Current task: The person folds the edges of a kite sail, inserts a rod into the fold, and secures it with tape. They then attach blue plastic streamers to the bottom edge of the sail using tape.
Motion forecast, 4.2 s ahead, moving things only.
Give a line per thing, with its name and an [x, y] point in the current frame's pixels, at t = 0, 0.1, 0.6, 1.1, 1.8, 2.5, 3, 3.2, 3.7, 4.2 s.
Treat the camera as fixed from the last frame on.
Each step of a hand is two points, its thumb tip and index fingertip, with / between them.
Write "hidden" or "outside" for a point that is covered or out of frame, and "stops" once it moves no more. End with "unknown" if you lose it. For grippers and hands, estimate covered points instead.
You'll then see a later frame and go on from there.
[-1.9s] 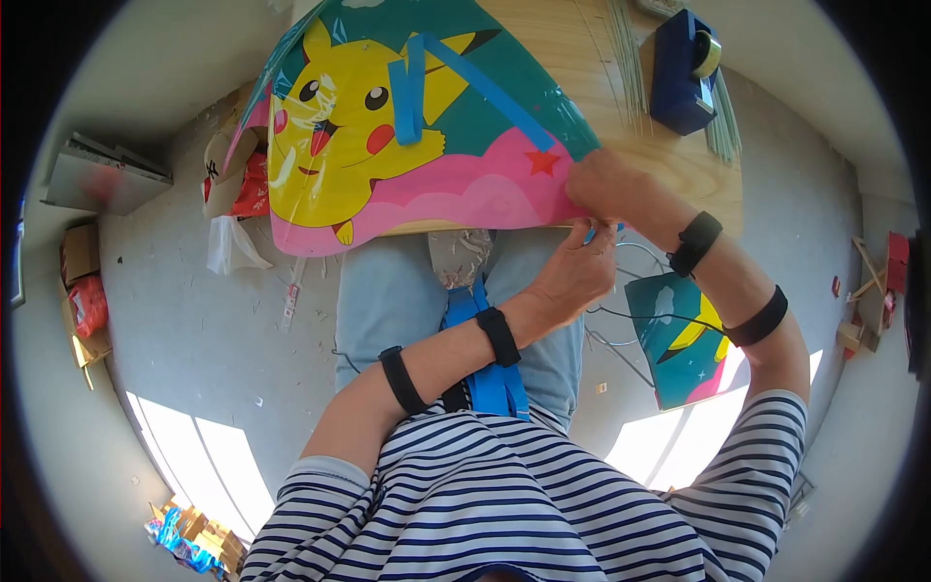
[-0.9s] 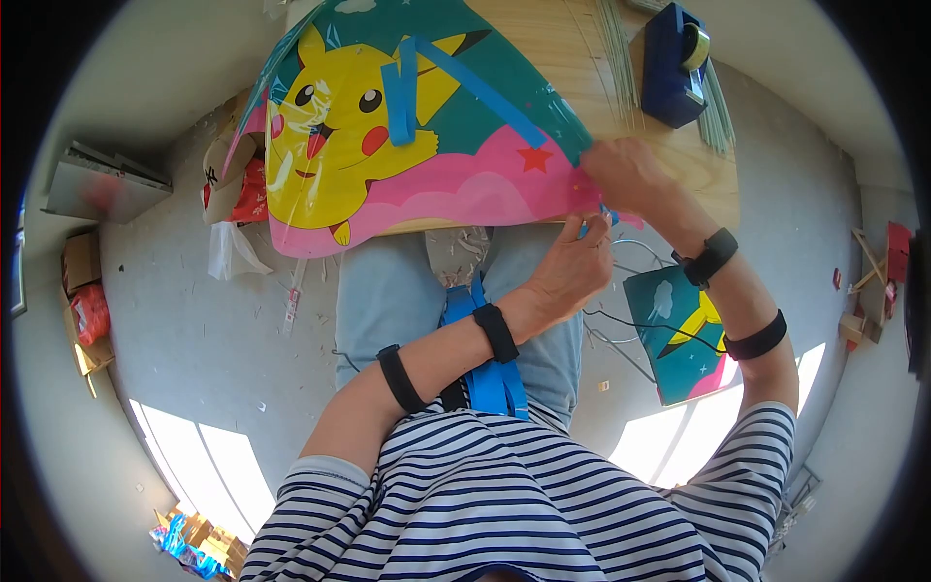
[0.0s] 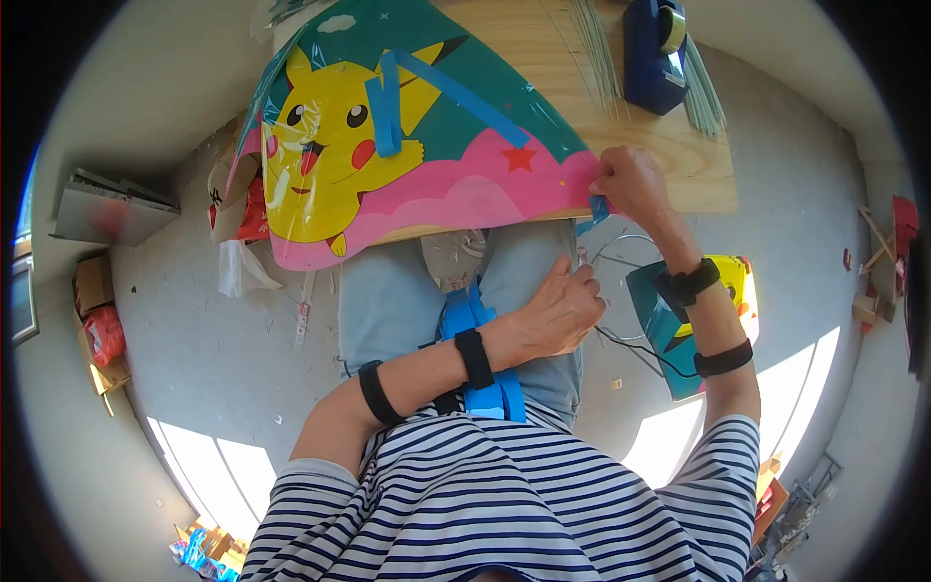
left hand: [576, 325]/[583, 312] [578, 289]/[583, 278] [585, 182]/[591, 179] [578, 179]/[582, 181] stops
right hand: [597, 186]/[607, 180] [597, 188]/[606, 180] [602, 179]/[606, 182] [602, 202]/[612, 198] [603, 205]/[610, 200] [601, 208]/[607, 207] [603, 202]/[610, 202] [608, 199]/[612, 198] [612, 191]/[617, 193] [606, 190]/[609, 190]

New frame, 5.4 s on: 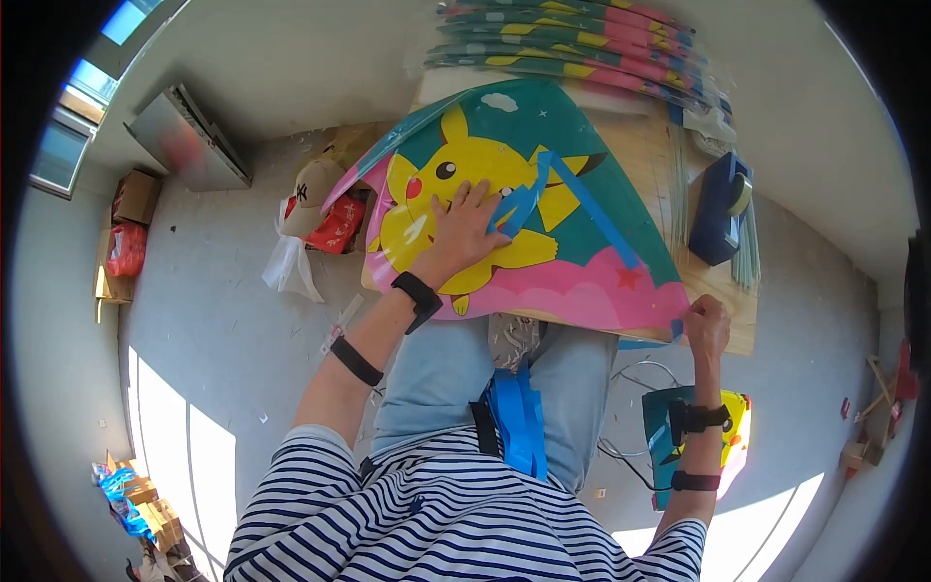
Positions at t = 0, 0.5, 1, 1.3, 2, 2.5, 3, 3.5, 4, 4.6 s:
Pikachu kite sail: [473, 196] [576, 229] [569, 232] [572, 234] [566, 234] [554, 230] [616, 256] [618, 234] [610, 224] [605, 230]
blue plastic streamer: [647, 342] [707, 354] [685, 344] stops
blue plastic streamer: [540, 178] [540, 178] [540, 178] [540, 178] [605, 286] [564, 273] [647, 284] [618, 234] [611, 212] [504, 268]
left hand: [503, 243]/[498, 198] [617, 282]/[603, 231] [432, 247]/[419, 208] [423, 280]/[413, 251] [381, 231]/[378, 228] [332, 202]/[335, 204] [431, 281]/[429, 261] [497, 270]/[504, 226] [485, 248]/[487, 203] [473, 244]/[475, 203]
right hand: [685, 313]/[692, 313] [744, 323]/[749, 324] [618, 276]/[628, 259] [627, 287]/[635, 268] [630, 324]/[635, 320] [580, 317]/[571, 297] [668, 295]/[667, 275] [615, 256]/[619, 246] [608, 227]/[611, 217] [471, 322]/[473, 313]

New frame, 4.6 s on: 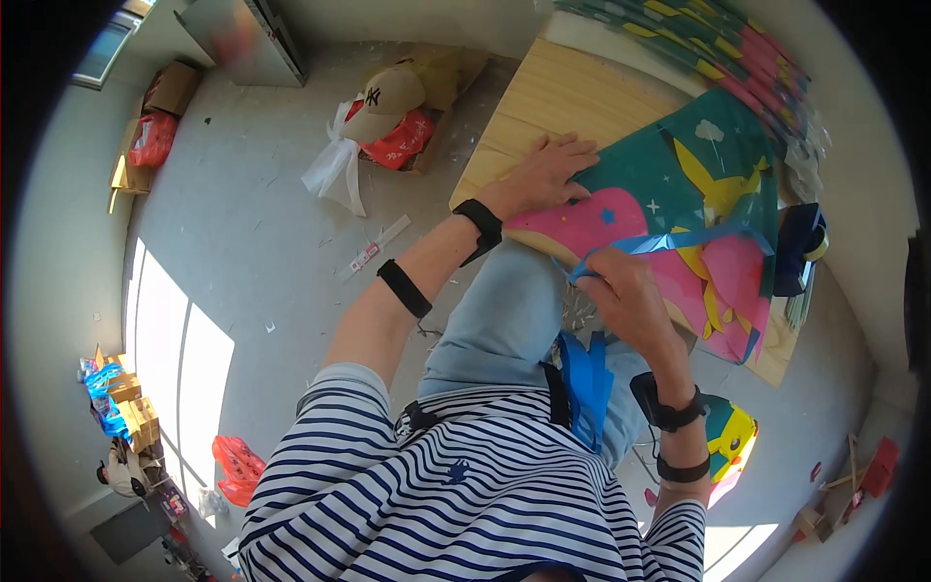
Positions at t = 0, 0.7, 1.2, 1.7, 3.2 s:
blue plastic streamer: [655, 243] [550, 334] [474, 373] [455, 377] [477, 318]
left hand: [584, 199]/[596, 159] [529, 331]/[557, 313] [446, 339]/[445, 346] [426, 359]/[420, 361] [504, 334]/[510, 305]
right hand: [589, 283]/[593, 274] [601, 302]/[589, 319] [520, 390]/[527, 342] [511, 346]/[509, 330] [518, 323]/[513, 295]

